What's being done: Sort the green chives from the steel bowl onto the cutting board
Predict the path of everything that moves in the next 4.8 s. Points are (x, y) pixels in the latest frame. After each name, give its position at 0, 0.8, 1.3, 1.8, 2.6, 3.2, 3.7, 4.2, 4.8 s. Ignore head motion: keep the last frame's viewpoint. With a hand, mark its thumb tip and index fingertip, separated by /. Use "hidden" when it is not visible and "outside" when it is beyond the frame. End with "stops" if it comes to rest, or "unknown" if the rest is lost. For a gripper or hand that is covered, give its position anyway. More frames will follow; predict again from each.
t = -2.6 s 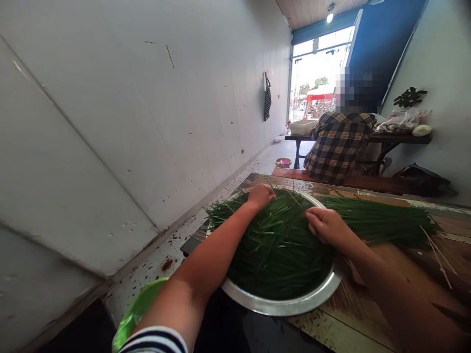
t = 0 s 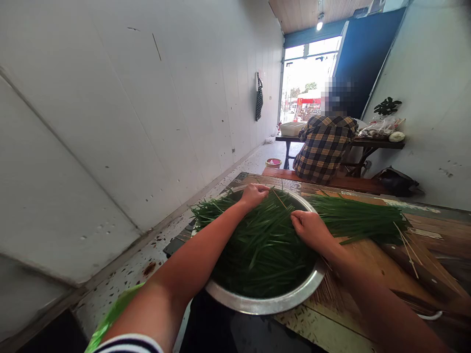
small bunch of green chives: (265, 191) (266, 191) (266, 190) (266, 191) (267, 191) (268, 194) (270, 196) (271, 199) (272, 192)

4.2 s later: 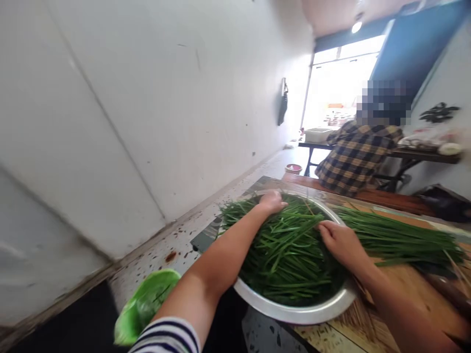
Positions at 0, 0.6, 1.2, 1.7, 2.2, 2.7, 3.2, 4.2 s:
left hand: (290, 201)/(287, 201) (284, 198)/(288, 198) (284, 214)/(283, 212) (281, 207)/(282, 207) (283, 199)/(282, 201) (283, 199)/(284, 199) (284, 199)/(285, 198) (282, 199)/(279, 201)
right hand: (319, 224)/(314, 229) (311, 227)/(309, 236) (310, 228)/(309, 238) stops

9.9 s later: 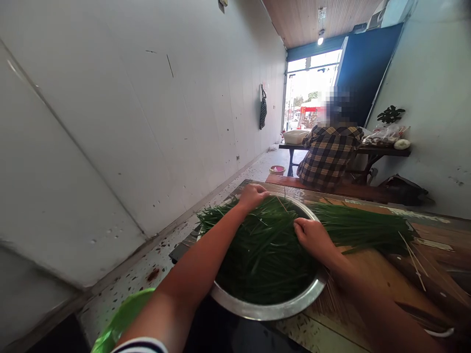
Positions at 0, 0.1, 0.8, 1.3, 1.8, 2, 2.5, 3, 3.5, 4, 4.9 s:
small bunch of green chives: (266, 195) (266, 199) (270, 197) (271, 197) (270, 195) (270, 195) (267, 192) (267, 192) (268, 192) (279, 203) (271, 196)
left hand: (271, 195)/(269, 196) (269, 199)/(266, 200) (271, 198)/(272, 198) (274, 196)/(274, 197) (271, 195)/(273, 197) (272, 195)/(273, 200) (272, 194)/(272, 195) (271, 195)/(271, 195) (272, 195)/(272, 195) (282, 206)/(283, 204) (271, 198)/(273, 196)

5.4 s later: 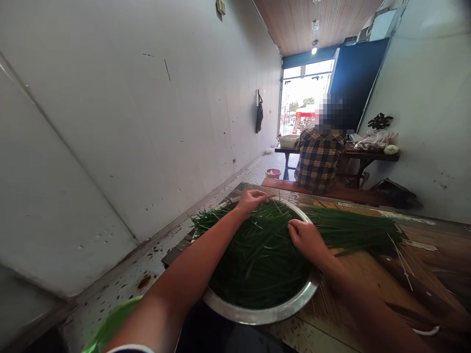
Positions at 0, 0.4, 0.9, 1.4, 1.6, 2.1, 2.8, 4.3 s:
small bunch of green chives: (266, 198) (266, 199) (266, 199) (270, 201) (277, 211) (258, 205) (265, 201) (267, 200)
left hand: (268, 196)/(268, 196) (267, 199)/(268, 197) (267, 199)/(269, 198) (273, 206)/(276, 205) (276, 210)/(278, 209) (259, 207)/(258, 207) (266, 202)/(268, 200) (268, 201)/(269, 199)

